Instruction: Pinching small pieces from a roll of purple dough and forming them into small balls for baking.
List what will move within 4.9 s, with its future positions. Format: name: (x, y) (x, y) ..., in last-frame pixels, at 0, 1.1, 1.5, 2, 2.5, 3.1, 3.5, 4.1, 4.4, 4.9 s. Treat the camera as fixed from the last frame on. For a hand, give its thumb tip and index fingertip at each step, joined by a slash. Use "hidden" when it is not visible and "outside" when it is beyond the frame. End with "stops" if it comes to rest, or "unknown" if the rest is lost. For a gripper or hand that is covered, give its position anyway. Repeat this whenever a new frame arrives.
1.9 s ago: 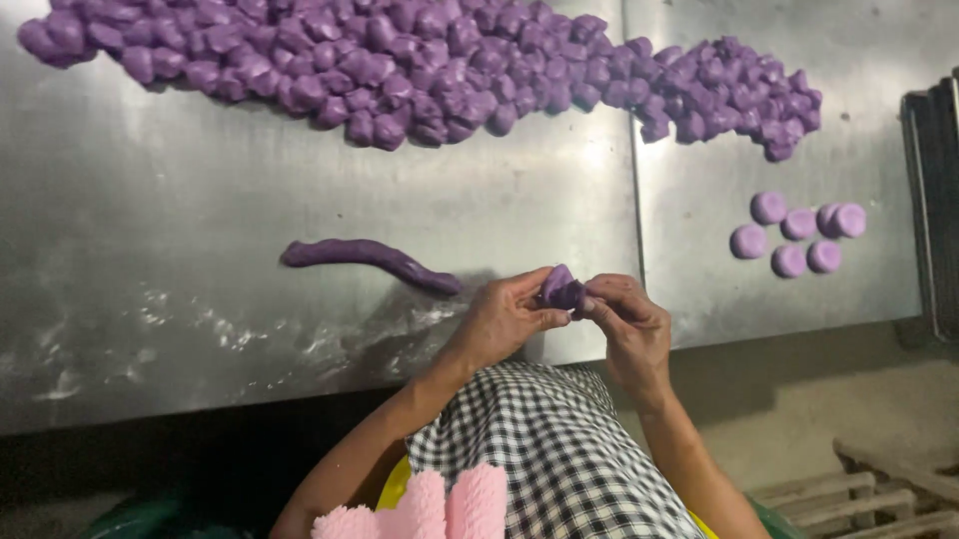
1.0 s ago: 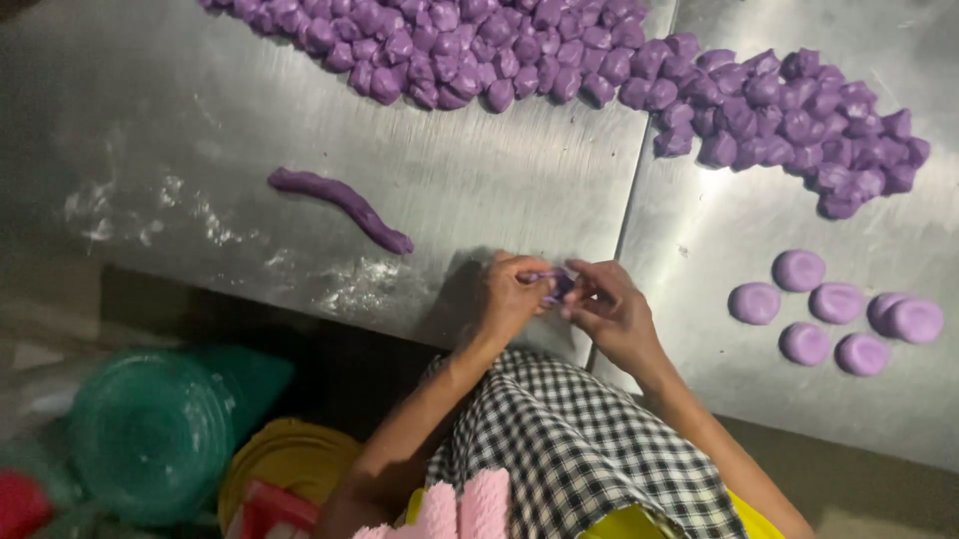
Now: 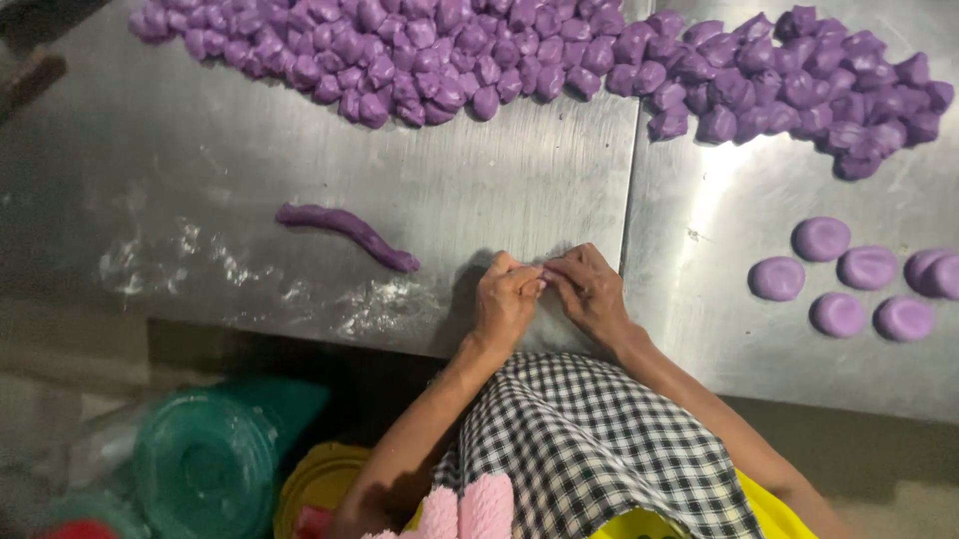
light purple dough piece: (547, 275) (568, 294) (566, 298) (562, 303) outside (845, 276) stops
light purple dough piece: hidden hidden hidden hidden (496, 135) (416, 303) (321, 299) (404, 273) (476, 304) (529, 317)
small dark purple dough bit: hidden hidden hidden hidden hidden hidden hidden (467, 301) (489, 316) (526, 317)
left hand: (539, 283)/(539, 265) (441, 262)/(457, 231) (424, 245)/(437, 221) (495, 125)/(500, 106) (485, 139)/(484, 130) (418, 315)/(397, 292) (321, 301)/(312, 291) (395, 270)/(404, 264) (460, 338)/(482, 294) (507, 337)/(520, 304)
right hand: (554, 278)/(549, 262) (606, 288)/(606, 267) (572, 222)/(619, 190) (566, 308)/(583, 294) outside (598, 336)/(600, 319) (427, 282)/(416, 247) (467, 314)/(472, 299) (497, 335)/(503, 323) (542, 312)/(546, 296)

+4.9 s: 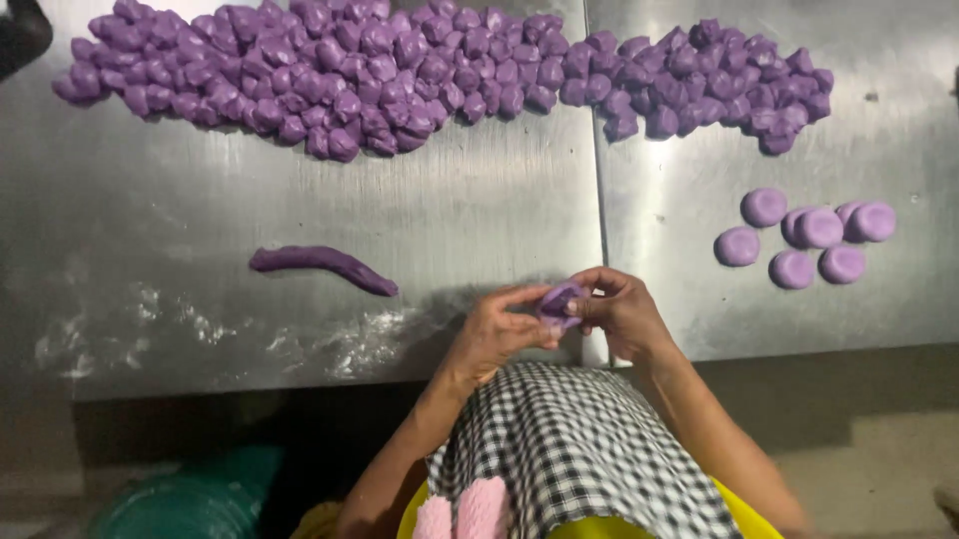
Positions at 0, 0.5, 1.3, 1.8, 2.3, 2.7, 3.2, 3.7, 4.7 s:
light purple dough piece: (562, 304) (547, 269) (553, 271) (568, 285) (587, 318) (603, 345) (624, 381) hidden hidden
light purple dough piece: hidden hidden hidden hidden hidden hidden (436, 180) (475, 286) (288, 322)
left hand: (551, 323)/(553, 292) (557, 279)/(546, 262) (545, 301)/(538, 250) (428, 283)/(436, 244) (410, 239)/(410, 215) (436, 136)/(439, 122) (422, 174)/(419, 162) (468, 293)/(460, 274) (286, 317)/(280, 309)
right hand: (572, 298)/(571, 283) (578, 281)/(568, 255) (560, 284)/(556, 268) (567, 290)/(564, 267) (540, 239)/(580, 202) (546, 285)/(563, 282) (671, 369)/(644, 358) (846, 310)/(878, 273) (374, 290)/(380, 264)

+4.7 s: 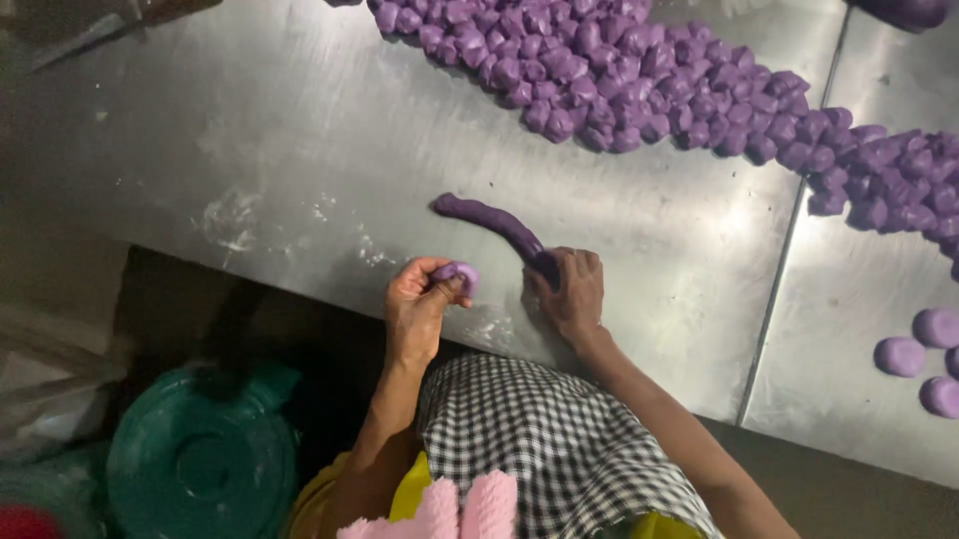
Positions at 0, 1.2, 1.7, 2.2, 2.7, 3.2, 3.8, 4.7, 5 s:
light purple dough piece: (457, 279) (677, 337) (682, 320) (689, 324) (664, 331) (663, 337) (809, 375) outside (948, 377)
light purple dough piece: hidden hidden hidden hidden hidden hidden hidden (636, 263) (568, 266)
left hand: (458, 274)/(452, 264) (675, 337)/(674, 316) (673, 319)/(665, 307) (679, 332)/(692, 320) (652, 340)/(670, 292) (591, 291)/(608, 264) (602, 214)/(608, 187) (637, 263)/(631, 239) (574, 272)/(561, 245)
right hand: (530, 274)/(550, 253) (701, 353)/(691, 323) (704, 332)/(700, 307) (692, 335)/(701, 313) (667, 331)/(671, 317) (682, 324)/(683, 317) (668, 276)/(723, 261) outside (789, 393)/(812, 377)

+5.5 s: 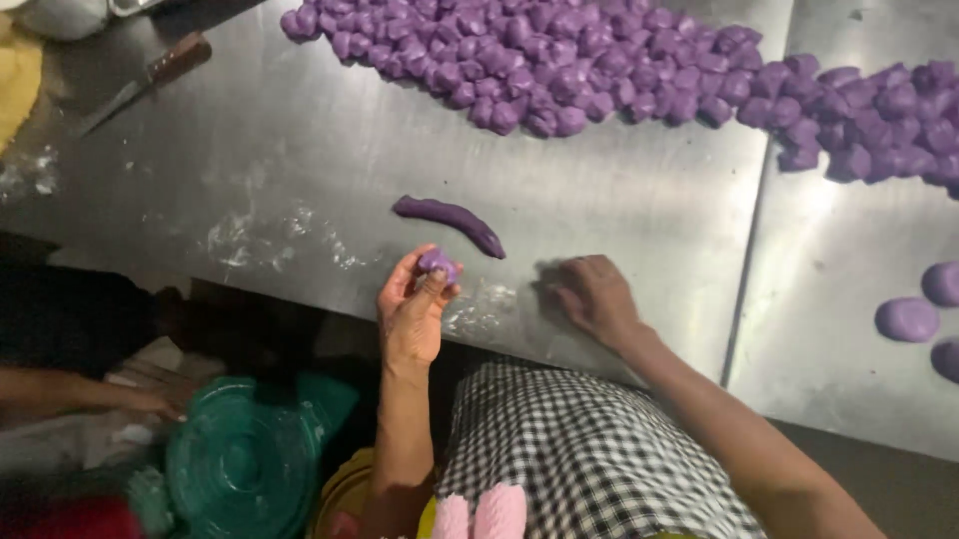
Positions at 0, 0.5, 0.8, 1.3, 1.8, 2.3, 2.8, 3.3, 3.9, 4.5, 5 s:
light purple dough piece: (437, 266) (450, 253) (508, 233) (628, 302) (646, 313) (644, 307) (656, 310) (650, 322) (641, 309) (673, 336) (707, 365)
short dark purple dough roll: (454, 216) (458, 218) (430, 213) stops
small dark purple dough bit: hidden hidden (559, 280) (631, 309) (656, 318) (660, 311) (671, 311) hidden hidden hidden hidden
left hand: (440, 271)/(434, 245) (440, 245)/(441, 235) (502, 226)/(507, 223) (620, 327)/(640, 291) (640, 316)/(642, 294) (647, 307)/(643, 287) (668, 328)/(671, 296) (619, 333)/(638, 276) (530, 268)/(551, 238) (537, 158)/(548, 133) (520, 91)/(524, 72)
right hand: (560, 290)/(567, 265) (501, 255)/(506, 237) (558, 286)/(563, 275) (640, 325)/(647, 317) (692, 304)/(675, 299) (680, 324)/(671, 291) (692, 327)/(696, 305) (639, 320)/(648, 304) (663, 271)/(705, 263) (652, 263)/(700, 243) (719, 373)/(716, 353)

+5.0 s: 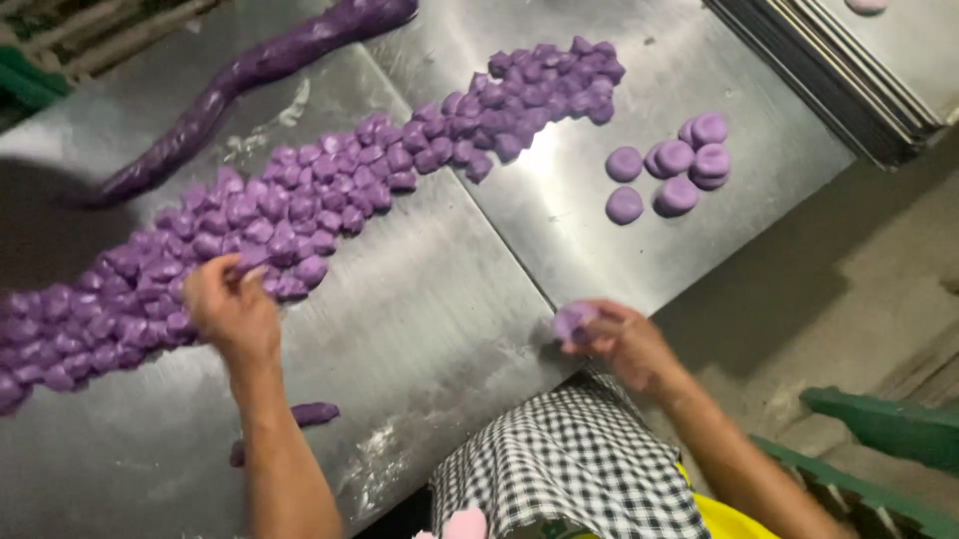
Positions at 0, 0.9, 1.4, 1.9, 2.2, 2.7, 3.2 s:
light purple dough piece: (574, 322) (610, 155) stops
light purple dough piece: (244, 274) (362, 432) (305, 514) (308, 405) (339, 377) (447, 365) (471, 362)
short dark purple dough roll: (297, 418) (297, 418) (277, 422) (306, 430) (243, 451) stops
left hand: (255, 272)/(241, 261) (368, 441)/(345, 425) (307, 511)/(288, 506) (305, 400)/(303, 397) (334, 395)/(341, 367) (449, 386)/(442, 348) (464, 377)/(450, 354)
right hand: (588, 316)/(576, 301) (537, 327)/(519, 316) (340, 407)/(326, 380) (372, 402)/(348, 396) (422, 373)/(415, 362) (463, 365)/(459, 339) (482, 343)/(474, 339)

